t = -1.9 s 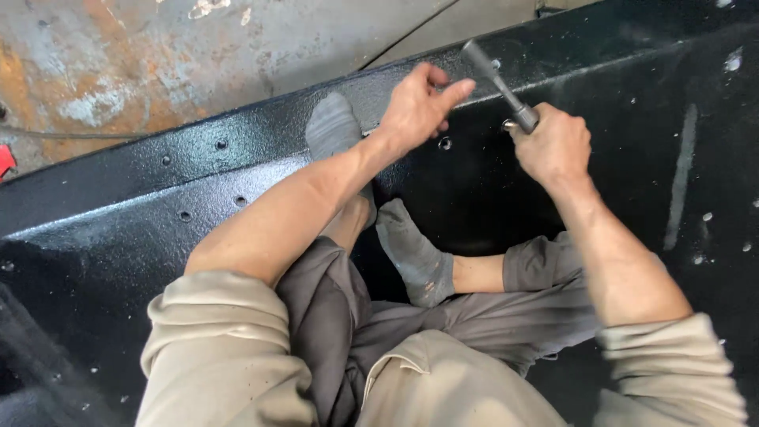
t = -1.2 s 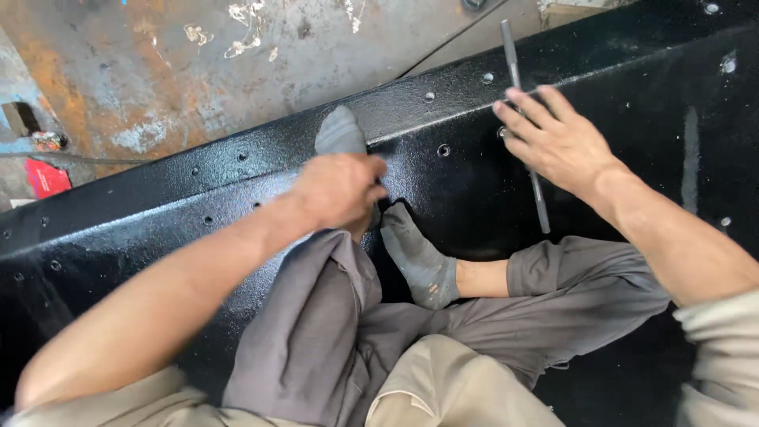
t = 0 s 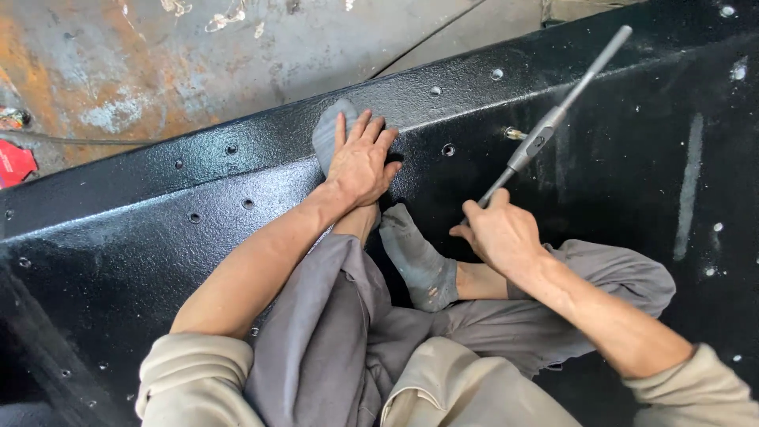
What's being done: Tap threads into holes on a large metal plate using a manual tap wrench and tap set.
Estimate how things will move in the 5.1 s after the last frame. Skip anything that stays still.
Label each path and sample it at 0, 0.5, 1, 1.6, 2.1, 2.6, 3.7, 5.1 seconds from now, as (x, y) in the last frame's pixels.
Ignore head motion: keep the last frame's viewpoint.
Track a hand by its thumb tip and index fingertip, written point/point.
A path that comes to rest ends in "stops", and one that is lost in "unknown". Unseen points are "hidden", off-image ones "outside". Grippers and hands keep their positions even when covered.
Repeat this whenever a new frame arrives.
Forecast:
left hand: (397, 169)/(393, 132) (396, 167)/(397, 125) (392, 170)/(393, 129) (391, 171)/(387, 129) (391, 169)/(387, 131) (387, 167)/(383, 132) (436, 134)/(433, 121) (473, 69)/(487, 26)
right hand: (457, 231)/(471, 211) (594, 32)/(593, 34) (442, 153)/(438, 138) (453, 196)/(440, 170) (510, 240)/(515, 209) (623, 153)/(631, 170) (434, 174)/(449, 135) (533, 176)/(548, 170)

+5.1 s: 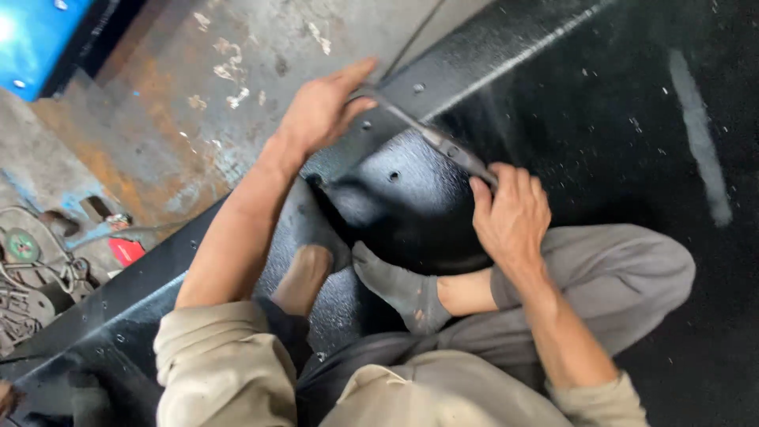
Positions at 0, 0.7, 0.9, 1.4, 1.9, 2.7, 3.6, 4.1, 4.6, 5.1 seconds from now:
left hand: (371, 106)/(371, 63) (451, 278)/(452, 258) (450, 172)/(457, 159) (453, 229)/(432, 190) (433, 185)/(423, 168) (446, 240)/(444, 215) (424, 183)/(437, 128) (419, 172)/(419, 144) (409, 166)/(419, 130) (426, 176)/(428, 137)
right hand: (468, 186)/(486, 174) (372, 26)/(379, 15) (334, 161)/(336, 151) (437, 114)/(447, 93) (480, 180)/(507, 142) (464, 195)/(487, 155) (466, 171)/(432, 155) (459, 162)/(436, 137) (458, 161)/(438, 136) (454, 171)/(433, 154)

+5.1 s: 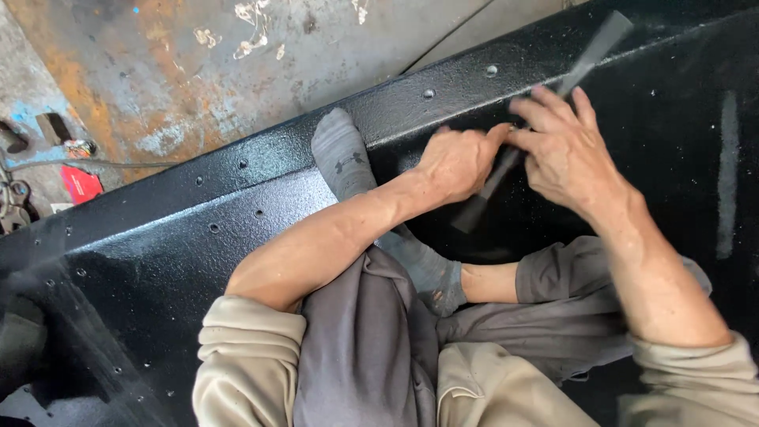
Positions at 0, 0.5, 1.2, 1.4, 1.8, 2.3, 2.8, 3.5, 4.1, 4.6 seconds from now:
steel tap wrench with tap: (525, 140) (523, 140) (518, 133) (520, 137) (525, 135) (533, 140) (523, 137) (456, 156) (461, 146) (461, 151)
left hand: (497, 153)/(509, 114) (477, 140)/(493, 106) (460, 144)/(455, 123) (450, 157)/(434, 145) (482, 161)/(484, 109) (460, 143)/(475, 102) (451, 85)/(451, 63) (416, 124)/(414, 116) (434, 178)/(429, 175) (455, 221)/(455, 232)
right hand: (525, 154)/(510, 131) (534, 145)/(507, 128) (524, 143)/(527, 79) (527, 148)/(501, 126) (522, 136)/(556, 92) (533, 151)/(505, 130) (527, 150)/(508, 131) (455, 167)/(443, 146) (450, 151)/(458, 137) (460, 155)/(476, 121)

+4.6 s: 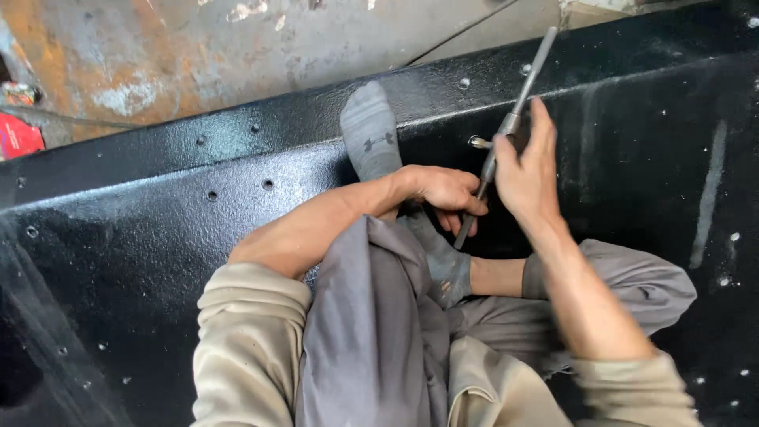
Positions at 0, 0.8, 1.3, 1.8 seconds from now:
steel tap wrench with tap: (504, 139) (492, 149) (490, 137) (498, 136)
left hand: (483, 208)/(479, 220) (457, 119)/(432, 102) (508, 80)/(488, 78) (534, 83)/(515, 87)
right hand: (506, 142)/(529, 110) (488, 156)/(498, 148) (477, 141)/(490, 139) (515, 163)/(490, 141)

